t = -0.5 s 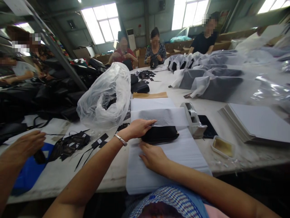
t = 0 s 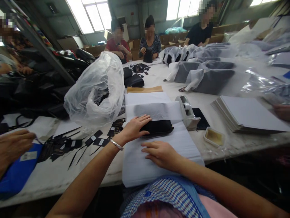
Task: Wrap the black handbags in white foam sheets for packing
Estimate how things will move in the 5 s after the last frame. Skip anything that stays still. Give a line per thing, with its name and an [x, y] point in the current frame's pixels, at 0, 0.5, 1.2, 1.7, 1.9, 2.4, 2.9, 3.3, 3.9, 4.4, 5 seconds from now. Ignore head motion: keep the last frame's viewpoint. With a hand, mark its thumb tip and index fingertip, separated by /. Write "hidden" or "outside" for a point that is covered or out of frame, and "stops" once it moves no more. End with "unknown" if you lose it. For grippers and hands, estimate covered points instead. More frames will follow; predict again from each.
large white foam sheet: [158, 138] [158, 140] [159, 141] [159, 141] [159, 141] [156, 121] [154, 121] stops
left hand: [149, 132]/[153, 119] [150, 132]/[154, 120] [151, 133]/[154, 121] [150, 133]/[154, 121] [151, 132]/[154, 120] [152, 118]/[152, 121] [145, 119]/[147, 117] [146, 116]/[146, 116] [147, 114]/[146, 111] [154, 119]/[158, 115] [155, 122]/[159, 115]
right hand: [146, 158]/[142, 152] [171, 160]/[171, 159] [174, 173]/[169, 169] [174, 168]/[171, 168] [173, 153]/[170, 153] [167, 113]/[166, 115] [164, 116]/[163, 115] [163, 115]/[162, 114] [163, 111]/[165, 111] [166, 109]/[165, 106] [193, 113]/[191, 116]

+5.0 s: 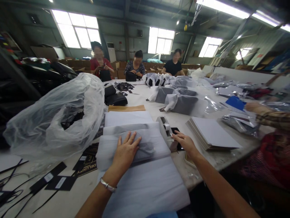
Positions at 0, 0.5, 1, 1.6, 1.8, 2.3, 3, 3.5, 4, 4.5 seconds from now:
strip of clear tape: hidden [176, 143] [180, 149] [143, 134] [141, 133] [143, 131] [143, 131] [143, 131] [143, 131] hidden
strip of clear tape: hidden hidden hidden hidden hidden hidden [176, 143] [181, 148] [151, 136] [121, 135]
right hand: [172, 134]/[171, 137] [180, 146]/[177, 145] [183, 147]/[182, 147] [144, 134]/[146, 134] [141, 133]/[143, 131] [167, 125]/[167, 124] [180, 146]/[178, 145] [185, 147]/[183, 146] [145, 141]/[146, 141] [124, 135]/[126, 130]

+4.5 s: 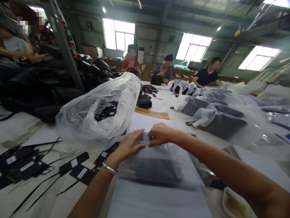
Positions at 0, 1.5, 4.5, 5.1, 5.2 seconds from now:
black handbag: [156, 162] [159, 127] hidden hidden hidden
large white foam sheet: [156, 161] [160, 128] hidden hidden hidden
black handbag with gold zipper: hidden hidden [164, 94] [178, 168] [164, 182]
left hand: [143, 145]/[145, 130] [140, 123]/[135, 114] [159, 101]/[154, 100] outside/[177, 184] outside/[176, 195]
right hand: [150, 146]/[152, 139] [171, 121]/[168, 113] [185, 136]/[191, 123] [186, 189]/[183, 172] [184, 200]/[180, 180]

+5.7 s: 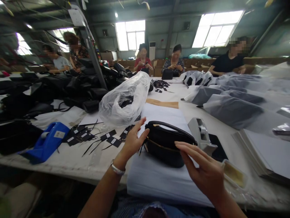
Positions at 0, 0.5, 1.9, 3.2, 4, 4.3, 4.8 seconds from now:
black handbag with gold zipper: [168, 144] [165, 146] [168, 145] [165, 143] [157, 142] [157, 143] [155, 144]
left hand: [148, 130]/[145, 118] [153, 135]/[150, 119] [152, 125]/[152, 124] [151, 124]/[151, 126] [150, 124]/[152, 125] [149, 125]/[151, 127] [148, 127]/[150, 128]
right hand: [183, 154]/[179, 145] [158, 130]/[157, 132] [177, 140]/[178, 131] [171, 130]/[169, 129] [166, 135]/[164, 132] [167, 131]/[167, 131] [162, 130]/[158, 126]

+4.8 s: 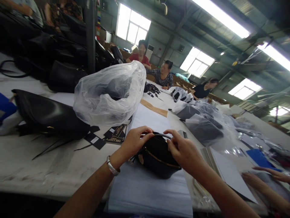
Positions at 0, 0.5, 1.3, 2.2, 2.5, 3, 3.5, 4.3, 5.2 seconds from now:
black handbag with gold zipper: [159, 156] [159, 156] [175, 160] [184, 159] [185, 159] [179, 158] [183, 155] [177, 151] [168, 149]
left hand: [154, 134]/[155, 136] [152, 136]/[154, 132] [159, 146]/[154, 138] [161, 141]/[162, 137] [164, 140]/[166, 138] [151, 133]/[146, 132] [161, 141]/[154, 127] [146, 156]/[147, 147] [150, 140]/[149, 141]
right hand: [169, 141]/[163, 135] [155, 132]/[153, 132] [167, 150]/[165, 136] [169, 151]/[167, 138] [168, 151]/[167, 137] [170, 152]/[168, 139] [188, 156]/[188, 144] [184, 165]/[188, 158] [174, 153]/[175, 143]

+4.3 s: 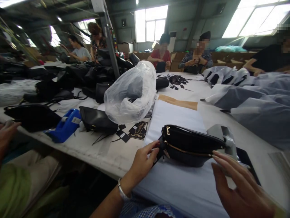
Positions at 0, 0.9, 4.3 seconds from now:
black handbag with gold zipper: [189, 147] [177, 144] [176, 128]
left hand: [158, 150]/[160, 141] [161, 135]/[161, 136] [112, 114]/[112, 115]
right hand: [209, 167]/[209, 157] [192, 150]/[188, 138] [150, 152]/[160, 129]

